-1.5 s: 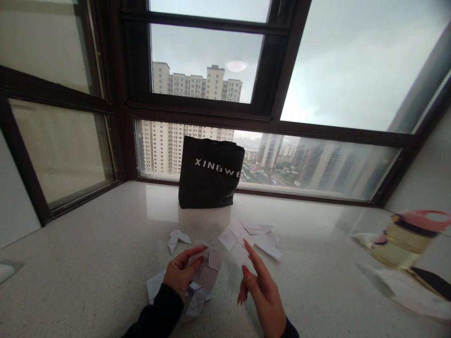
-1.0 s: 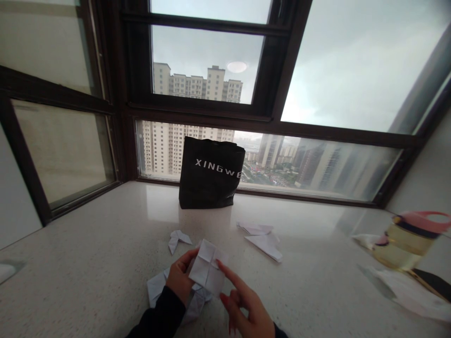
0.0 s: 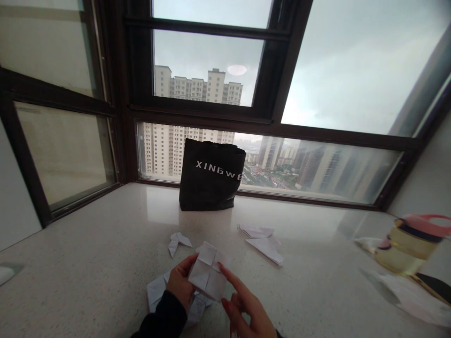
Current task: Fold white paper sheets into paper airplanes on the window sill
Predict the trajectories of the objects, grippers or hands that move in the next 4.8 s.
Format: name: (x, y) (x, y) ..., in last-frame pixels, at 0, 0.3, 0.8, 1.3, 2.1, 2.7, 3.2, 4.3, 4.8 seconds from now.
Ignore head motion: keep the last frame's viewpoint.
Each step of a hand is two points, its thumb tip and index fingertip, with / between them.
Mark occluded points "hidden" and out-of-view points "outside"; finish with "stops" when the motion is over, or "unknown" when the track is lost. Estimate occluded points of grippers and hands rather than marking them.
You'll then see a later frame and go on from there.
folded white paper square: (210, 271) (212, 270) (212, 272) (225, 287) (231, 278) (238, 287) hidden hidden hidden
folded white paper square: (157, 290) (157, 290) (157, 290) (157, 290) (166, 301) (224, 281) (224, 297) (238, 300) (235, 310)
left hand: (210, 279)/(203, 256) (210, 278)/(205, 253) (208, 266)/(197, 241) (222, 286)/(227, 276) (181, 290)/(186, 270) (214, 275)/(209, 270) (215, 297)/(213, 260) (229, 304)/(244, 291) (226, 294)/(230, 281)
right hand: (226, 301)/(224, 270) (227, 297)/(221, 270) (228, 294)/(224, 266) (231, 283)/(239, 293) (233, 277)/(233, 284) (230, 287)/(224, 279) (226, 298)/(221, 296) (238, 297)/(241, 303) (240, 292)/(246, 301)

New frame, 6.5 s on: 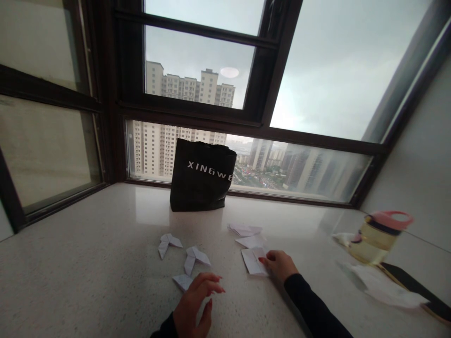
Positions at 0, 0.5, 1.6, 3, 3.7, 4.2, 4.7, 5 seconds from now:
small V-shaped folded paper: (168, 242) (168, 242) (168, 242) (177, 251) (190, 257) (198, 264) hidden hidden
small V-shaped folded paper: (195, 255) (195, 255) (195, 255) (200, 260) (205, 278) (210, 270) (209, 273) (182, 242)
left hand: (209, 302)/(224, 296) (209, 303)/(224, 303) (210, 307)/(224, 317) (168, 258)/(177, 251) (194, 264)/(191, 257) (200, 267)/(201, 266) (208, 277)/(210, 272) (181, 245)/(179, 242)
right hand: (262, 258)/(266, 265) (263, 260)/(271, 270) (261, 261)/(270, 259) (210, 269)/(212, 267) (213, 286)/(212, 304) (219, 281)/(216, 298) (215, 282)/(214, 296) (209, 284)/(209, 269)

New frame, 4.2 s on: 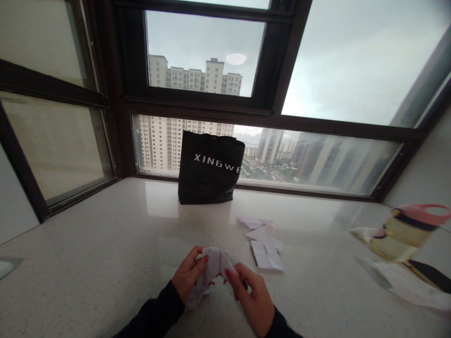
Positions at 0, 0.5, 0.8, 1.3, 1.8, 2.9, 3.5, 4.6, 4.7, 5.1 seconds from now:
small V-shaped folded paper: (219, 263) (218, 265) (190, 234) (201, 250) hidden hidden hidden hidden hidden hidden
larger V-shaped folded paper: (195, 296) (195, 296) (195, 296) (219, 281) (223, 281) (225, 273) (221, 274) (223, 275) (223, 276) (223, 302)
left hand: (209, 259)/(210, 257) (217, 269)/(219, 263) (189, 236)/(188, 233) (200, 247)/(198, 245) (218, 273)/(221, 271) (220, 276)/(224, 273) (221, 276)/(220, 262) (224, 282)/(229, 269) (225, 283)/(229, 271) (224, 282)/(214, 301)
right hand: (228, 272)/(225, 289) (224, 273)/(224, 287) (218, 275)/(219, 260) (221, 281)/(220, 274) (226, 283)/(227, 264) (229, 273)/(229, 261) (228, 274)/(223, 290) (228, 276)/(221, 288) (228, 275)/(223, 289) (224, 287)/(236, 309)

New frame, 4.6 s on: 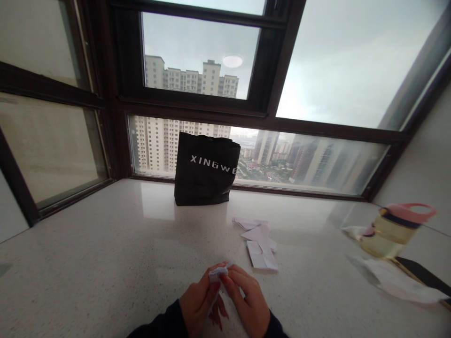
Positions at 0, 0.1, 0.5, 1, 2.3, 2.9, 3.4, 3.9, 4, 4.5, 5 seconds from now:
larger V-shaped folded paper: (218, 276) (219, 277) (218, 303) (223, 271) (276, 297) (275, 295) stops
left hand: (220, 283)/(225, 270) (220, 284)/(225, 272) (219, 283)/(210, 302) (215, 272)/(207, 290) (231, 297)/(223, 330) (231, 298)/(223, 329) (226, 291)/(227, 319) (198, 264)/(204, 251) (201, 268)/(204, 249) (206, 279)/(206, 261) (206, 280)/(206, 261)
right hand: (223, 277)/(217, 289) (224, 276)/(218, 290) (220, 288)/(231, 310) (226, 280)/(225, 278) (282, 297)/(289, 286) (281, 297)/(286, 282) (283, 270)/(290, 266) (203, 310)/(207, 267) (203, 311)/(205, 270) stops

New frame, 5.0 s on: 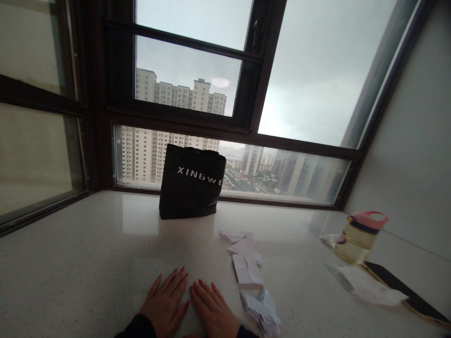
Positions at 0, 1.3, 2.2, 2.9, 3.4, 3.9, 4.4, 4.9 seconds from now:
narrow white paper airplane: (235, 236) (235, 236) (235, 236) (235, 236) (235, 236) (235, 236) (235, 236) (224, 239)

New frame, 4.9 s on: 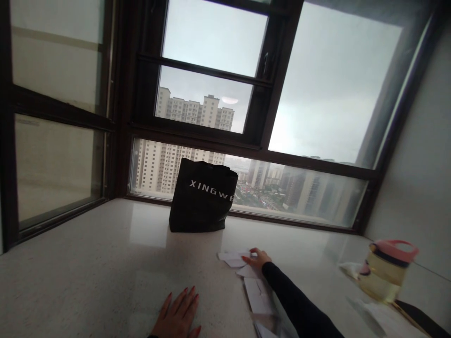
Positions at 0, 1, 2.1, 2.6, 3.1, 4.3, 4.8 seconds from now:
left hand: (198, 327)/(200, 300) (198, 325)/(198, 294) (179, 282)/(180, 264) outside/(205, 290) (186, 283)/(187, 274) (186, 316)/(194, 274) (196, 318)/(196, 276)
right hand: (250, 250)/(250, 246) (240, 333)/(235, 292) (216, 319)/(216, 278) outside/(256, 311) (216, 317)/(217, 264) (241, 284)/(227, 273) (211, 292)/(208, 263)

